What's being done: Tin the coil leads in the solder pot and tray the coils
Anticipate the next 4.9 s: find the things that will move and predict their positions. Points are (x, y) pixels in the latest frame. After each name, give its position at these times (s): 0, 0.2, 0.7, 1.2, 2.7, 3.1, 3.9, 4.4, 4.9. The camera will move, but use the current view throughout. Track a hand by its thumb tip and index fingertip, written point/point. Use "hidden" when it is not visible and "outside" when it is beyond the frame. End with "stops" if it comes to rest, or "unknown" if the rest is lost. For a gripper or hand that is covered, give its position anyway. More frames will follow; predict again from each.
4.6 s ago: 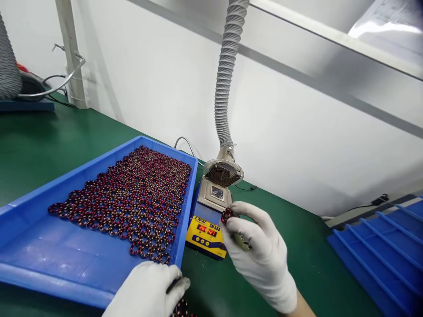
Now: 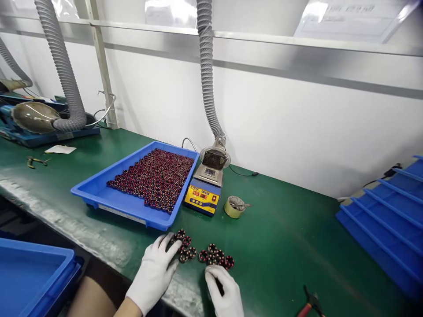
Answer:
red and copper wound ring coil: hidden (173, 240) (222, 179) (220, 173) (207, 171) (207, 173) (213, 176) (211, 176) (208, 174)
left hand: (171, 257)/(181, 242) (170, 252)/(177, 249) (210, 181)/(223, 179) (211, 172)/(221, 166) (203, 165)/(206, 168) (206, 171)/(205, 166) (207, 183)/(216, 166) (202, 170)/(205, 164) (199, 169)/(201, 161)
right hand: (207, 274)/(204, 276) (208, 272)/(204, 277) (233, 176)/(227, 175) (213, 177)/(221, 172) (211, 172)/(212, 170) (211, 172)/(211, 170) (220, 174)/(216, 170) (216, 174)/(212, 171) (212, 172)/(209, 170)

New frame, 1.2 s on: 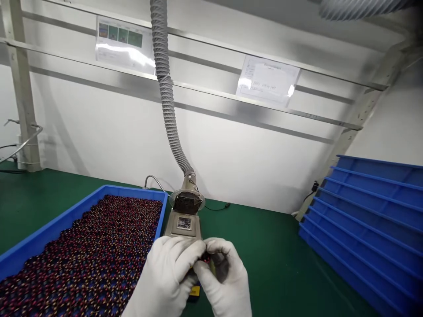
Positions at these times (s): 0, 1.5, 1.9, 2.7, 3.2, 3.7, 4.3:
red and copper wound ring coil: (206, 258) (186, 261) (187, 263) (195, 259) (191, 263) (189, 266) (183, 268)
left hand: (192, 261)/(206, 246) (180, 253)/(183, 256) (185, 258)/(183, 255) (187, 275)/(197, 243) (177, 257)/(181, 248) (172, 256)/(175, 245) (189, 249)/(189, 241)
right hand: (195, 263)/(205, 252) (193, 262)/(191, 249) (192, 260)/(191, 248) (204, 255)/(196, 244) (199, 260)/(192, 250) (195, 263)/(188, 252) (182, 271)/(187, 268)

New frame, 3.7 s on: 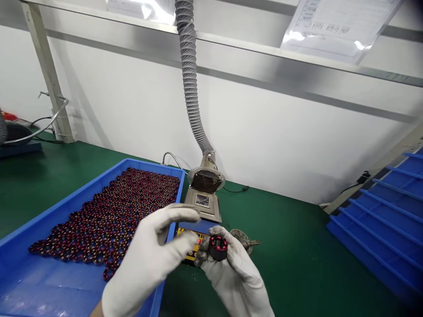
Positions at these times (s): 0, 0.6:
left hand: (198, 234)/(203, 224) (218, 230)/(218, 222)
right hand: (227, 247)/(216, 232) (208, 249)/(217, 251)

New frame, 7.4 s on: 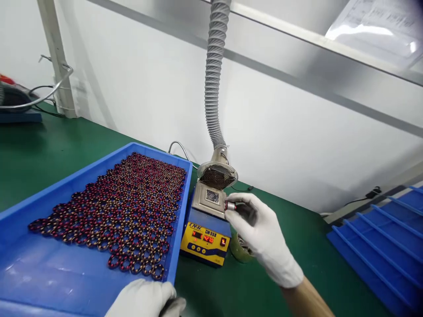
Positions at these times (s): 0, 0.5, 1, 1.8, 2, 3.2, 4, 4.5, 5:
red and copper wound ring coil: (230, 205) (213, 246) (84, 282) hidden hidden hidden hidden hidden hidden
red and copper wound ring coil: hidden hidden hidden hidden outside (260, 276) (245, 256) (241, 263) (245, 264)
right hand: (226, 209)/(227, 202) (207, 256)/(212, 278) (81, 288)/(85, 283) outside outside (282, 262)/(270, 262) (257, 257)/(243, 237) (249, 254)/(237, 238) (255, 260)/(241, 245)

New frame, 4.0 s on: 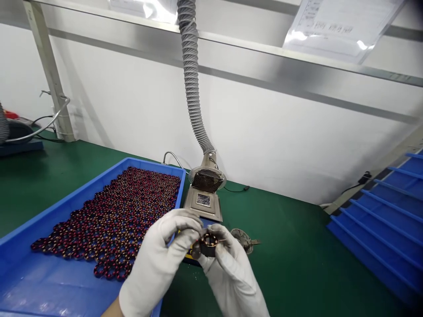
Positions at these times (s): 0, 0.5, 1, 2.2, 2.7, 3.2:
red and copper wound ring coil: (209, 244) (205, 250) (207, 250) (213, 241) (212, 249) (203, 253)
left hand: (194, 226)/(200, 236) (209, 244)/(212, 246) (192, 233)/(192, 229) (195, 239)/(196, 221) (207, 234)/(204, 222) (203, 233)/(199, 220)
right hand: (218, 243)/(212, 229) (213, 243)/(208, 232) (217, 246)/(209, 236) (211, 248)/(223, 265) (212, 250)/(215, 271) (203, 254)/(205, 274)

